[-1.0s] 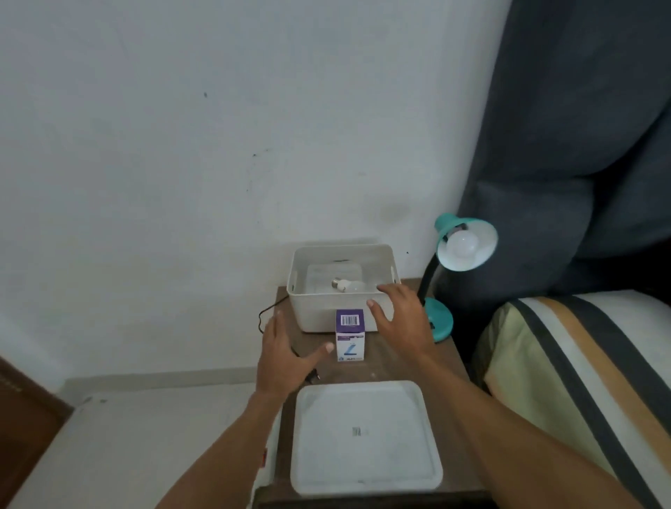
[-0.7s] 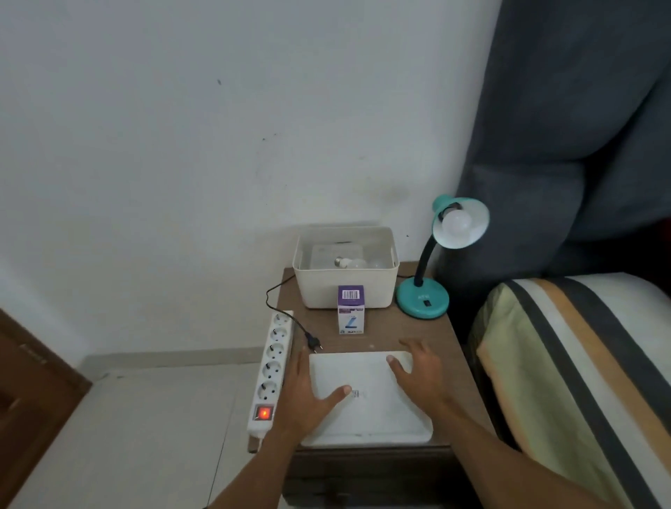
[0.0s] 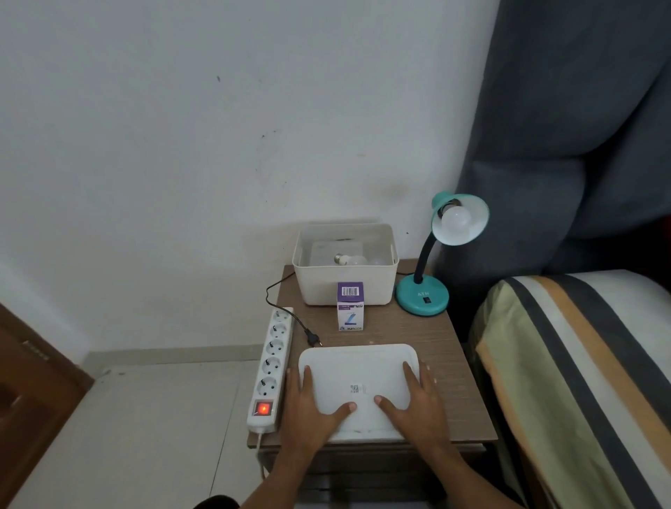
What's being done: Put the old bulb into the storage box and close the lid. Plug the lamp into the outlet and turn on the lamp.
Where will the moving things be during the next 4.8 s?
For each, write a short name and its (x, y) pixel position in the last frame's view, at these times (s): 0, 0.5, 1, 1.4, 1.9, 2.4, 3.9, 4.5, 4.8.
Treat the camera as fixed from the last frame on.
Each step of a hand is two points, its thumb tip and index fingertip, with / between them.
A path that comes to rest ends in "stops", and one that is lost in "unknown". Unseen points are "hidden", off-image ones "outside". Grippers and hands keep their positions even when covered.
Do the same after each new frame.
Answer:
white plastic box lid: (359, 391) (352, 301) (348, 241) (346, 243) stops
black lamp plug with cord: (312, 338) (312, 338) (312, 338) (312, 338) (312, 338) (312, 338) (280, 317) (282, 324) (283, 325)
left hand: (354, 397)/(300, 362) (346, 311)/(296, 278) (342, 245)/(302, 222) (341, 244)/(309, 235) (338, 246)/(305, 232) (297, 270)/(271, 260) (299, 373)/(272, 345) stops
right hand: (378, 394)/(409, 360) (373, 304)/(403, 277) (364, 240)/(393, 222) (361, 241)/(387, 227) (360, 242)/(386, 228) (326, 256)/(328, 244) (271, 322)/(272, 319) (274, 330)/(276, 330) (273, 329)/(276, 328)

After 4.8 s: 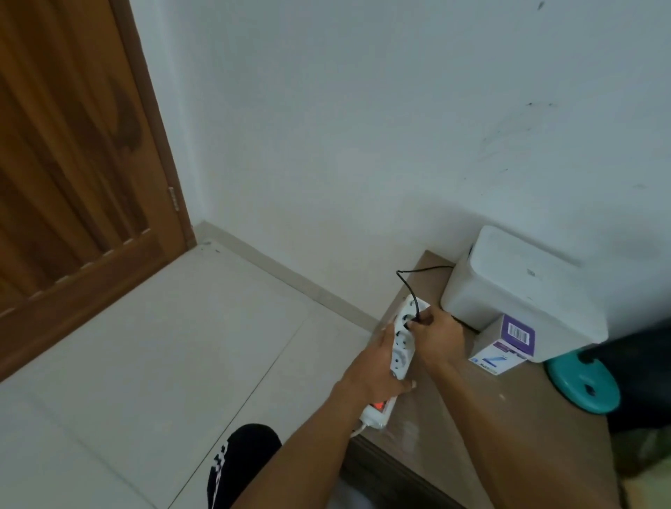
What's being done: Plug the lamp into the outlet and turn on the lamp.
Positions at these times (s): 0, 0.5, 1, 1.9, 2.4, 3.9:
left hand: (422, 383)/(396, 334) (420, 378)/(398, 333) (423, 395)/(466, 365) (576, 411)/(575, 377) (582, 409)/(573, 376) (574, 406)/(576, 376)
right hand: (411, 321)/(415, 321) (419, 322)/(416, 322) (495, 443)/(511, 426) (573, 412)/(595, 392) (574, 410)/(595, 392) (577, 407)/(599, 390)

